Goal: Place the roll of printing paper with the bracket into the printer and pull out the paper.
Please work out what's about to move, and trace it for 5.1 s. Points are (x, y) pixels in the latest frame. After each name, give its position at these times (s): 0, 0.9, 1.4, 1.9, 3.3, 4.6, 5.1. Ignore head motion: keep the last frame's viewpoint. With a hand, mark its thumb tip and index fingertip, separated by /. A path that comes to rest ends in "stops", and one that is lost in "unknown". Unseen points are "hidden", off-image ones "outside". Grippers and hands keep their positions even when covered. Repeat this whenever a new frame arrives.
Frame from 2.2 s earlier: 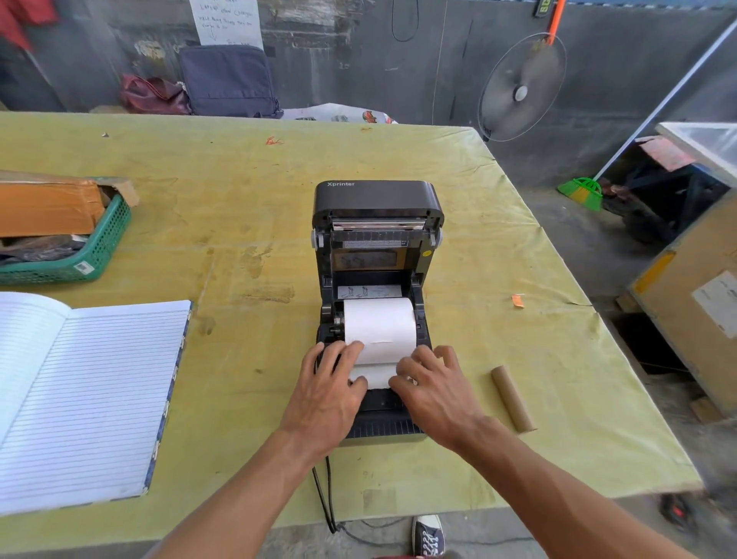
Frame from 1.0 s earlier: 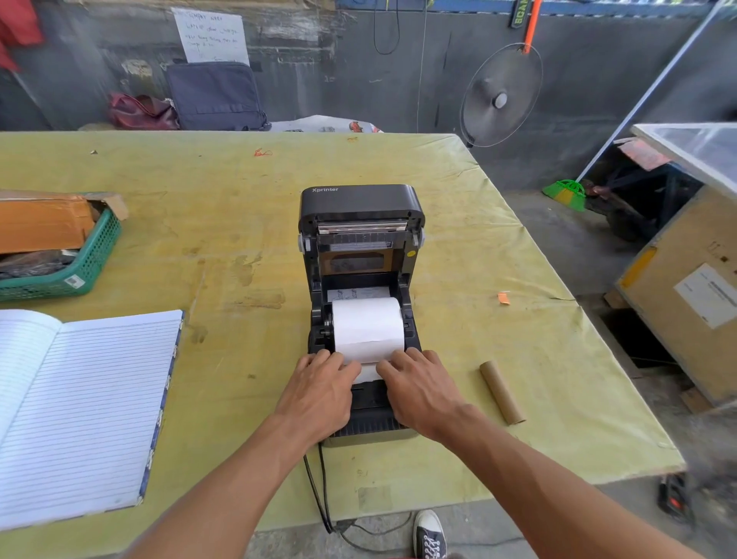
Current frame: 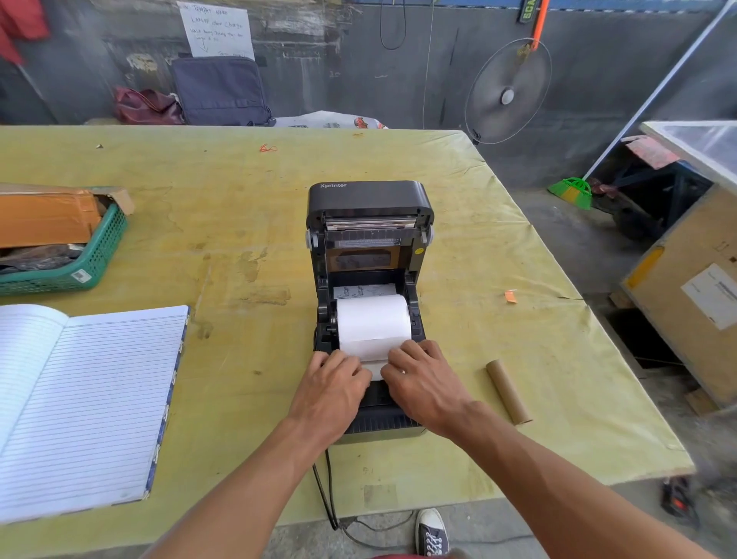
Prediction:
white printing paper roll: (373, 330) (376, 343) (379, 354) (382, 356) (377, 349) stops
left hand: (360, 386)/(360, 394) (338, 417)/(351, 419) (362, 471)/(366, 435) (359, 469)/(386, 423) (358, 407)/(362, 375) (329, 457)/(346, 417) (318, 457)/(344, 412)
right hand: (396, 386)/(398, 387) (419, 410)/(401, 406) (412, 453)/(409, 447) (425, 461)/(405, 433) (391, 428)/(393, 399) (412, 428)/(365, 398) (416, 441)/(377, 404)

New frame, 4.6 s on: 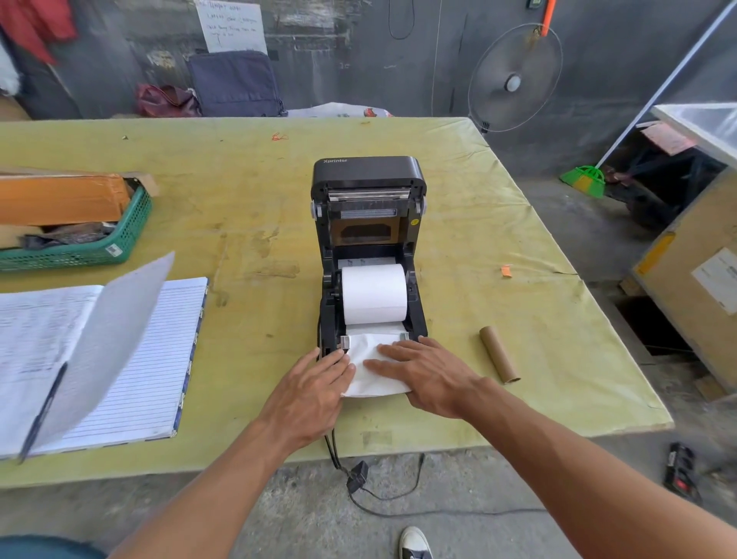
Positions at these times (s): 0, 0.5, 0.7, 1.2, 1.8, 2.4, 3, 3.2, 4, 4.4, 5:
white printing paper roll: (374, 309) (374, 309) (374, 309) (375, 307) (374, 306) (375, 289) (374, 285) (375, 283) (373, 283) (372, 290) (374, 311)
left hand: (331, 402)/(346, 368) (321, 401)/(344, 363) (320, 382)/(347, 361) (337, 378)/(351, 354) (331, 385)/(356, 365) (343, 366)/(354, 361) (337, 360)/(342, 342) (339, 360)/(350, 351) (336, 363)/(342, 368) (342, 375)/(340, 362) (330, 396)/(348, 345)
right hand: (406, 378)/(363, 351) (408, 389)/(374, 357) (407, 384)/(380, 353) (406, 373)/(383, 340) (412, 328)/(363, 316) (355, 325)/(343, 326) (363, 323)/(354, 326) (362, 320)/(356, 320) (355, 318)/(347, 323) (368, 317)/(355, 318) (420, 402)/(406, 349)

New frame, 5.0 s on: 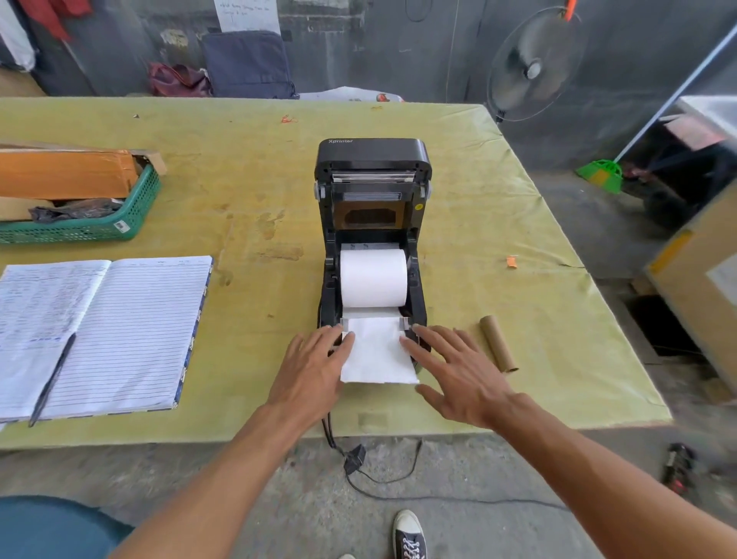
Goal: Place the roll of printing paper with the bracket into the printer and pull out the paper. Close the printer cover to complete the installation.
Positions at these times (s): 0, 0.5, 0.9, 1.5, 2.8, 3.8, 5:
white printing paper roll: (374, 295) (374, 297) (371, 299) (362, 297) (385, 392) stops
black hinged printer cover: (372, 186) (372, 186) (372, 186) (372, 186) (377, 249) (373, 286) (372, 286)
left hand: (327, 376)/(347, 328) (338, 373)/(364, 329) (326, 375)/(362, 337) (340, 356)/(350, 356) (325, 241)/(314, 295) (324, 327)/(322, 349) (328, 330)/(312, 342)
right hand: (416, 387)/(405, 334) (423, 380)/(389, 344) (437, 388)/(393, 344) (395, 361)/(399, 341) (428, 263)/(424, 278) (422, 322)/(433, 325) (421, 323)/(432, 325)

